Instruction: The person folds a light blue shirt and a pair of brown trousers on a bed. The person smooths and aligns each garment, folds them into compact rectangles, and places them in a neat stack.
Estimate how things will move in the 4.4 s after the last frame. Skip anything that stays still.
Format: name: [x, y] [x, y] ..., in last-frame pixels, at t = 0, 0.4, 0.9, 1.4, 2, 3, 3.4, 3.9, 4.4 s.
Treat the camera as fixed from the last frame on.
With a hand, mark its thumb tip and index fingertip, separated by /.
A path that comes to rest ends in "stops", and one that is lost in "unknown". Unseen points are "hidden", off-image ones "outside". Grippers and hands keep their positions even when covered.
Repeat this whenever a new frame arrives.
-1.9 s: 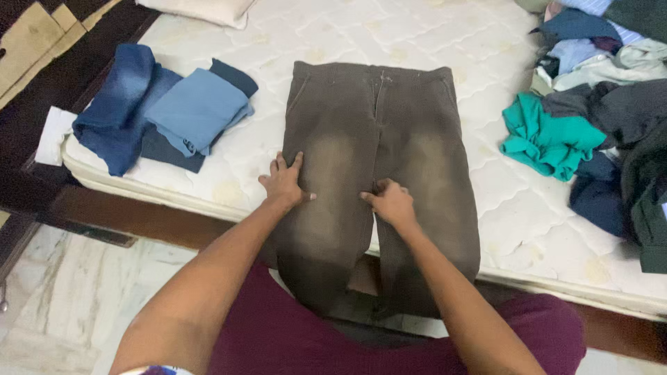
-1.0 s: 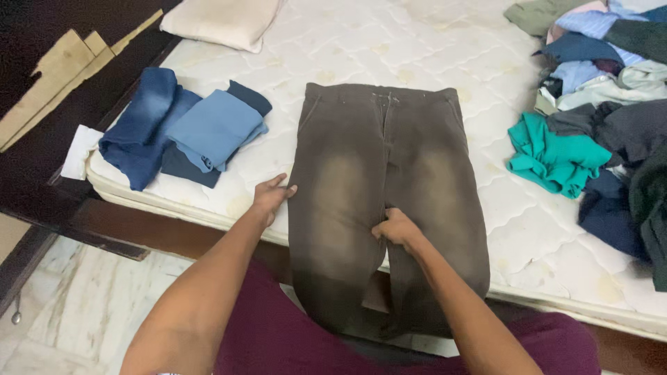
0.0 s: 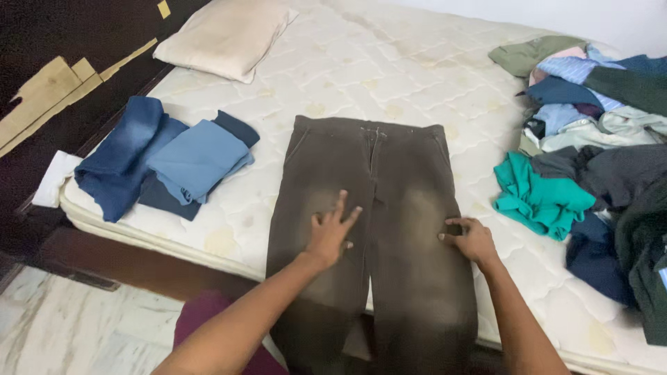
brown trousers: [372, 240] [374, 238] [379, 240] [379, 230] [342, 222] [336, 240] [332, 244] [342, 229] [339, 222]
left hand: [352, 245]/[360, 206] [348, 232]/[381, 202] [358, 254]/[369, 191] [361, 246]/[376, 190] [300, 173]/[305, 177] [308, 203]/[294, 185] [330, 234]/[304, 217] [312, 270]/[296, 253] [309, 282]/[295, 264]
right hand: [441, 239]/[448, 222] [456, 205]/[459, 199] [462, 183]/[453, 192] [438, 157]/[437, 151] [308, 165]/[314, 143] [361, 287]/[370, 258] [331, 307]/[331, 279] [364, 252]/[371, 249] [374, 254]/[392, 243]

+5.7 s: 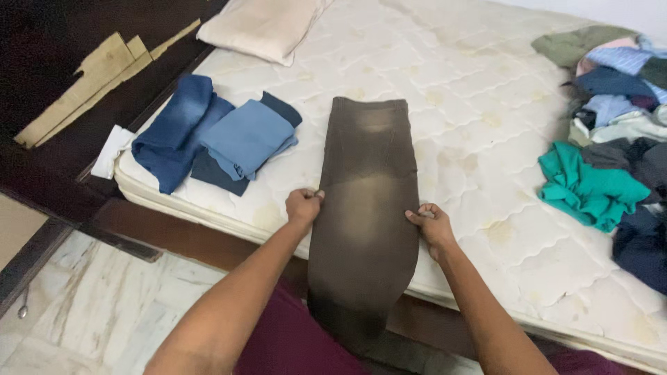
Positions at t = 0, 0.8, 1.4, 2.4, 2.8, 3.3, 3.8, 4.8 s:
brown trousers: [367, 224] [367, 224] [388, 177] [388, 196] [388, 203] [383, 202] [389, 198] [386, 194]
left hand: [323, 196]/[319, 205] [342, 159]/[322, 159] [379, 96]/[366, 93] [355, 192]/[345, 180] [352, 197]/[341, 187] [333, 191]/[329, 200] [349, 214]/[336, 212] [342, 219]/[334, 224]
right hand: [408, 211]/[417, 212] [406, 146]/[410, 157] [443, 102]/[456, 104] [422, 200]/[435, 203] [430, 218]/[417, 222] [421, 230]/[419, 236] [411, 235]/[411, 230] [391, 268]/[407, 265]

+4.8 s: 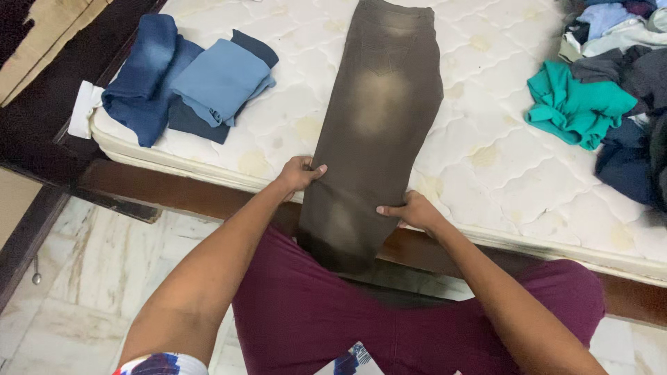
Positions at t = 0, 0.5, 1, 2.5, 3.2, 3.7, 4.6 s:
brown trousers: [371, 138] [371, 136] [372, 131] [387, 147] [386, 138] [382, 135] [387, 150]
left hand: [328, 167]/[321, 174] [323, 184]/[314, 182] [313, 184]/[301, 182] [346, 156]/[335, 152] [359, 173]/[355, 170] [349, 180]/[340, 177] [358, 103]/[339, 103]
right hand: [379, 210]/[396, 207] [371, 230]/[385, 225] [370, 231]/[385, 224] [428, 169]/[436, 172] [409, 177]/[415, 166] [404, 189]/[410, 178] [447, 107]/[450, 105]

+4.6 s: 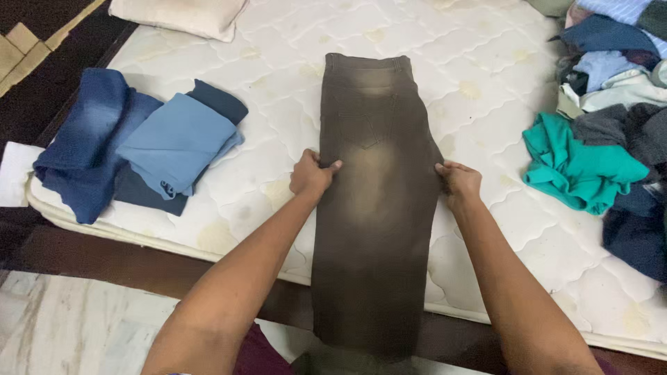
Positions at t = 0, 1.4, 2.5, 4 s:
brown trousers: [373, 217] [364, 212] [364, 230] [370, 227]
left hand: [339, 167]/[317, 165] [327, 171]/[318, 178] [319, 236]/[309, 230] [318, 285]/[308, 283]
right hand: [439, 167]/[442, 165] [431, 172]/[433, 169] [408, 256]/[429, 264] [414, 300]/[427, 302]

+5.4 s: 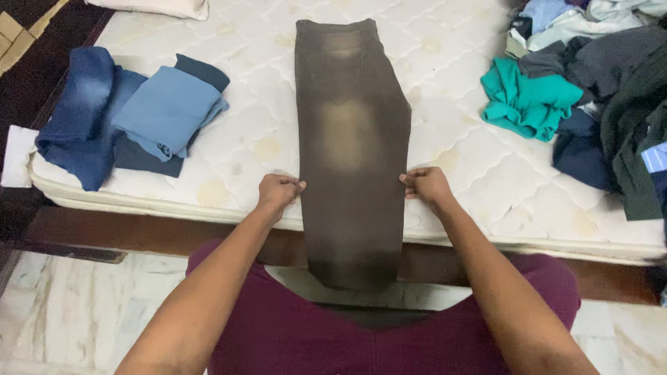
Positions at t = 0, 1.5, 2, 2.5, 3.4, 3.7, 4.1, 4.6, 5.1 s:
brown trousers: [351, 167] [365, 160] [360, 146] [362, 135] [365, 115] [365, 113] [364, 114] [360, 115] [361, 139]
left hand: [305, 184]/[299, 187] [320, 80]/[307, 88] [324, 55]/[308, 54] [337, 62]/[325, 71] [335, 38]/[327, 46] [336, 47]/[322, 45] [342, 66]/[316, 49] [340, 116]/[313, 93] [340, 174]/[310, 144]
right hand: [401, 177]/[405, 180] [383, 73]/[397, 83] [382, 53]/[395, 54] [395, 58]/[405, 61] [391, 33]/[395, 31] [407, 24]/[412, 25] [408, 62]/[439, 48] [404, 107]/[436, 80] [392, 175]/[389, 159]

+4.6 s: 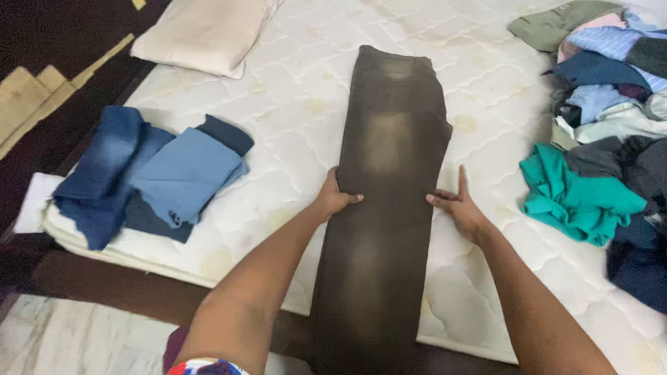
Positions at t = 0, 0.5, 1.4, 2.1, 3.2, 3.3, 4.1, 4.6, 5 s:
brown trousers: [384, 198] [383, 230] [383, 237] [381, 223] [384, 219] [384, 222] [382, 224] [380, 224] [380, 276]
left hand: [363, 198]/[337, 168] [358, 266]/[329, 225] [335, 304]/[314, 293] [337, 296]/[322, 290] [328, 291]/[316, 282] [328, 296]/[315, 282] [338, 314]/[317, 298] [332, 363]/[321, 347] [333, 364]/[325, 364]
right hand: [430, 199]/[465, 171] [412, 273]/[410, 253] [412, 314]/[429, 295] [336, 283]/[334, 276] [345, 304]/[336, 271] [348, 315]/[338, 278] [395, 317]/[418, 305] outside/[392, 349] outside/[438, 322]

